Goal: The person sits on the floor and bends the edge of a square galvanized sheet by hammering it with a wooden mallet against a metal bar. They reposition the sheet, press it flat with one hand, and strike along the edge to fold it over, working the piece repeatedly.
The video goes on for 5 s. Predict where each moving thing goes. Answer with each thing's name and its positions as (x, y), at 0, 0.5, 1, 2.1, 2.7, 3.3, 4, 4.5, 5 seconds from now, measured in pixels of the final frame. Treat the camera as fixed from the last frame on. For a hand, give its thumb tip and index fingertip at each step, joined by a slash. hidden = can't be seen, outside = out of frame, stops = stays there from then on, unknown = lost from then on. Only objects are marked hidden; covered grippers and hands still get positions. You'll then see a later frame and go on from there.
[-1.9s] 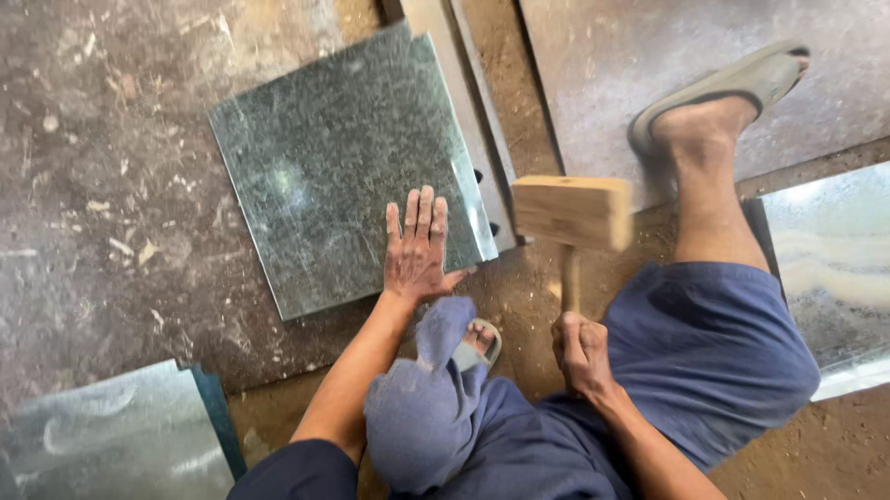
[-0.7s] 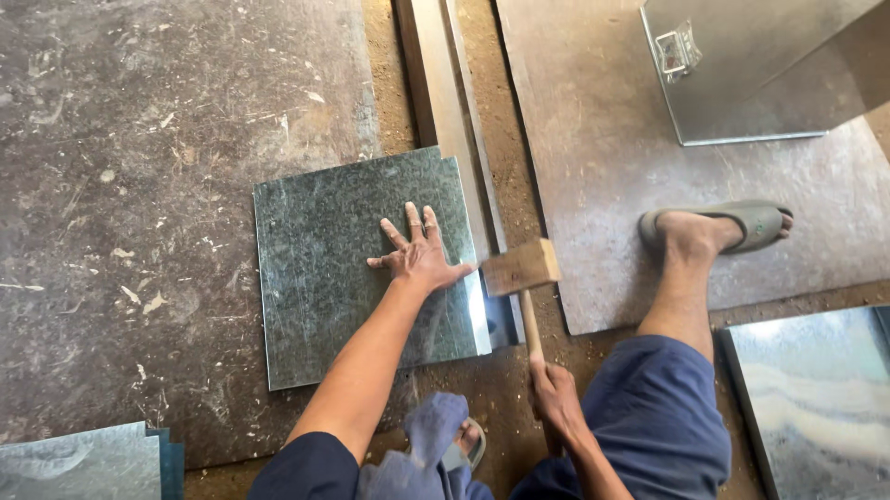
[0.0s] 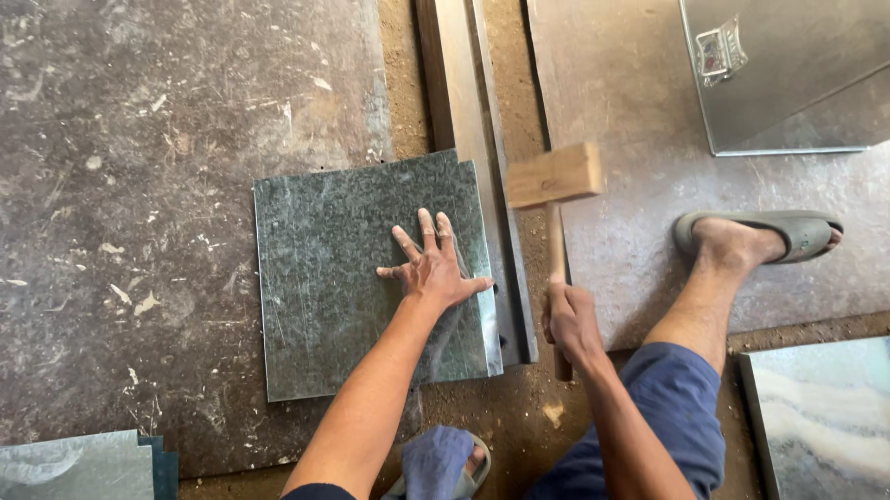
wooden mallet: (553, 197) (625, 158) (531, 231) (713, 162) (537, 257) (535, 326) (704, 354) (520, 256) (679, 215)
left hand: (491, 288)/(440, 214) (494, 287)/(439, 212) (490, 291)/(441, 216) (493, 289)/(446, 213) (453, 240)/(448, 208) (449, 239)/(442, 207) (452, 240)/(437, 207) (448, 240)/(432, 205) (445, 241)/(429, 206)
right hand: (559, 276)/(549, 308) (557, 272)/(543, 306) (540, 325)/(537, 357) (567, 261)/(548, 279) (552, 353)/(548, 375) (553, 411)/(546, 435) (593, 431)/(569, 438) (572, 342)/(553, 355) (570, 294)/(556, 304)

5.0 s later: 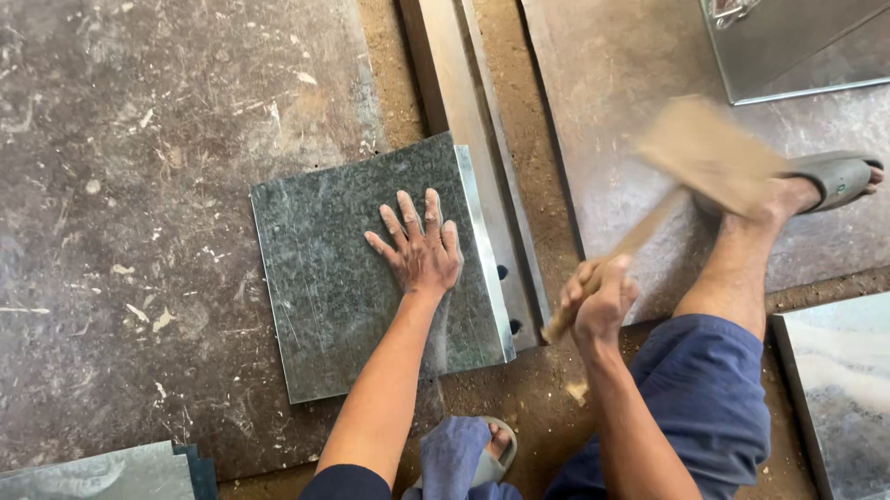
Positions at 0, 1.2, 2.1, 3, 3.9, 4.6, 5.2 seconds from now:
wooden mallet: (695, 172) (526, 160) (608, 280) (600, 338) (709, 284) (547, 217) (552, 178)
left hand: (448, 225)/(428, 190) (451, 225)/(432, 190) (451, 222)/(430, 189) (450, 218)/(427, 188) (466, 217)/(447, 179) stops
right hand: (583, 267)/(569, 279) (533, 243)/(527, 265) (591, 364)/(572, 390) (583, 432)/(571, 465) (628, 344)/(600, 370) (592, 287)/(579, 309) (578, 245)/(564, 271)

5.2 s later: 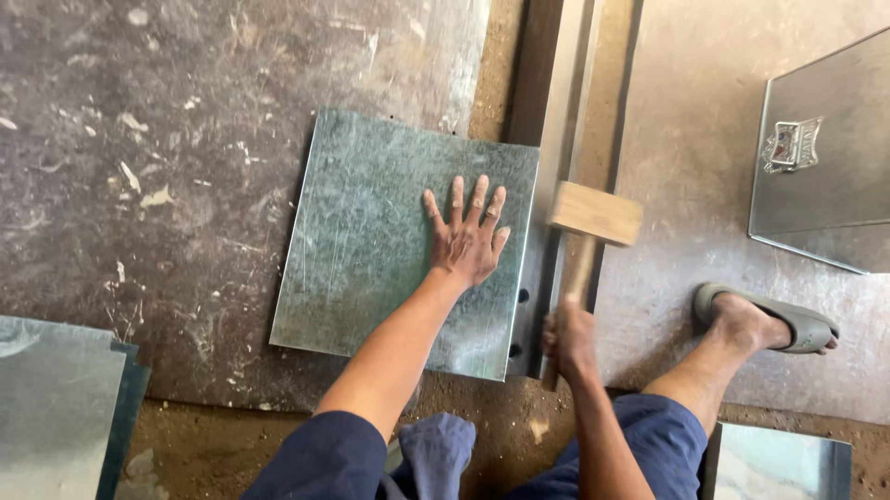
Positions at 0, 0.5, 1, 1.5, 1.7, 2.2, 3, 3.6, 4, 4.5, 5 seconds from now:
wooden mallet: (591, 231) (642, 216) (625, 216) (561, 207) (658, 221) (601, 168) (574, 229) (557, 259) (591, 291) (630, 312) (536, 309)
left hand: (505, 230)/(500, 189) (505, 229)/(499, 186) (516, 233)/(499, 185) (531, 261)/(504, 186) (531, 260)/(502, 185) (532, 259)/(504, 186) (506, 224)/(507, 192) (505, 224)/(506, 193) (501, 222)/(505, 193) (495, 369)/(499, 280) (465, 380)/(475, 296)
right hand: (587, 298)/(566, 315) (601, 275)/(579, 293) (594, 300)/(578, 330) (560, 305)/(550, 335) (577, 311)/(562, 331) (573, 280)/(560, 305) (557, 338)/(549, 359) (544, 367)/(544, 384) (551, 393)/(542, 405) (581, 428)/(560, 429) (533, 418)/(530, 429)

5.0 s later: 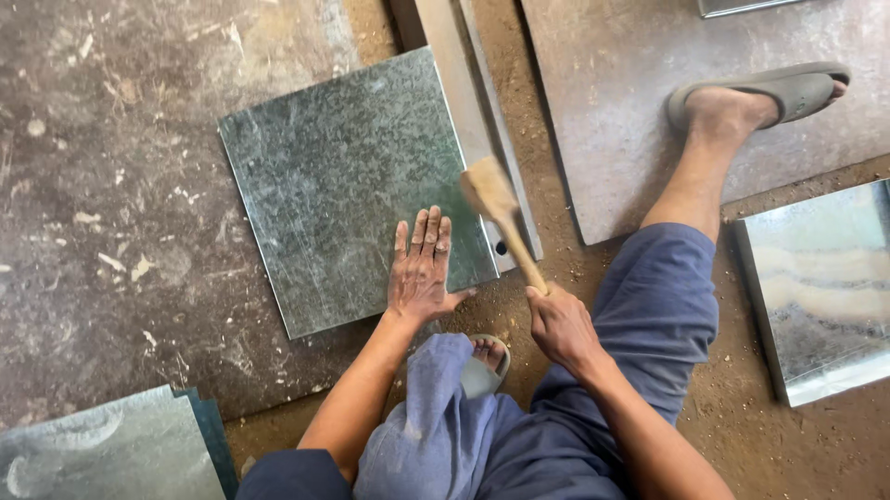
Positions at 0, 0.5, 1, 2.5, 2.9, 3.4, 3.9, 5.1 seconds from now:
wooden mallet: (495, 203) (553, 233) (524, 247) (603, 250) (559, 240) (644, 172) (565, 133) (548, 54)
left hand: (473, 297)/(440, 219) (472, 292)/(440, 217) (471, 293)/(438, 217) (472, 161)/(464, 145) (472, 154)/(464, 126) (460, 144)/(440, 103) stops
right hand: (535, 299)/(539, 310) (552, 316)/(549, 319) (553, 343)/(561, 364) (595, 333)/(583, 363) (598, 310)/(591, 333) (608, 249)/(589, 273) (570, 209)/(563, 232) (547, 136)/(540, 156)

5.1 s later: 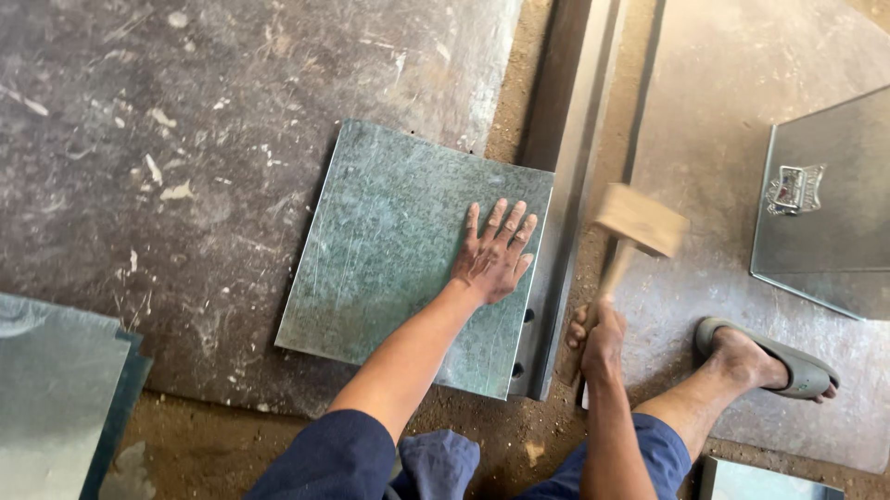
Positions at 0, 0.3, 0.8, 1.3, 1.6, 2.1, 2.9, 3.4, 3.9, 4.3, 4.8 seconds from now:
square galvanized metal sheet: (419, 258) (419, 259) (418, 252) (435, 243) (318, 98) (383, 201) (381, 181) (389, 205) (445, 211) (435, 206) (437, 207)
wooden mallet: (634, 236) (676, 231) (592, 360) (587, 364) (588, 366) (606, 372) (563, 345) (583, 370) (585, 371) (553, 355) (562, 370)
left hand: (527, 258)/(530, 215) (524, 255)/(524, 211) (511, 308)/(526, 245) (418, 310)/(455, 301) (149, 165)/(114, 115) (276, 207)/(228, 181) (275, 183)/(214, 131) (309, 171)/(271, 143) (449, 337)/(464, 276) (433, 307)/(483, 281) (437, 306)/(489, 280)
right hand: (597, 295)/(582, 307) (592, 304)/(572, 324) (560, 404)/(546, 423) (542, 399)/(533, 418) (535, 395)/(525, 420) (562, 443)/(548, 455) (542, 438)/(536, 469) (548, 447)/(526, 470) (548, 455)/(525, 481) (530, 433)/(522, 466) (538, 437)/(525, 461)

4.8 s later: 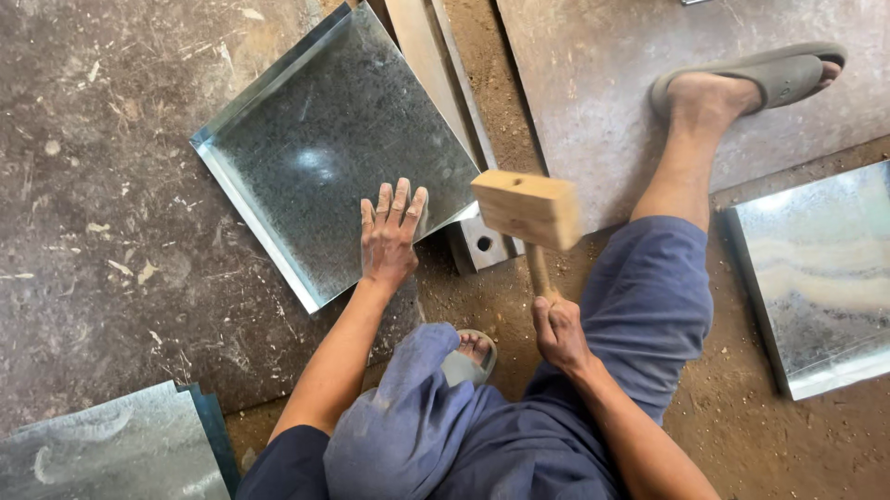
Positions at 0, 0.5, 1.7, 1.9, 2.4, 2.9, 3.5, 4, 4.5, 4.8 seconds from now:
square galvanized metal sheet: (335, 157) (330, 163) (368, 221) (351, 204) (355, 196) (356, 195) (355, 199) (353, 200) (355, 198) (359, 190)
wooden mallet: (528, 222) (591, 196) (591, 207) stops
left hand: (400, 237)/(422, 188) (377, 209)/(394, 195) (399, 333)/(370, 279) (372, 318)/(362, 266) (385, 305)/(372, 257) (420, 294)/(430, 242) (404, 271)/(438, 240) (411, 287)/(437, 243) (468, 275)/(450, 215) (466, 281)/(437, 212)
right hand: (541, 291)/(547, 316) (553, 255)/(566, 256) (486, 289)/(496, 277) (478, 271)/(486, 262) (479, 268)/(485, 268) (476, 271)/(483, 270) (479, 271)/(485, 272) (478, 270)/(484, 272) (528, 255)/(530, 251) (556, 269)/(573, 269)

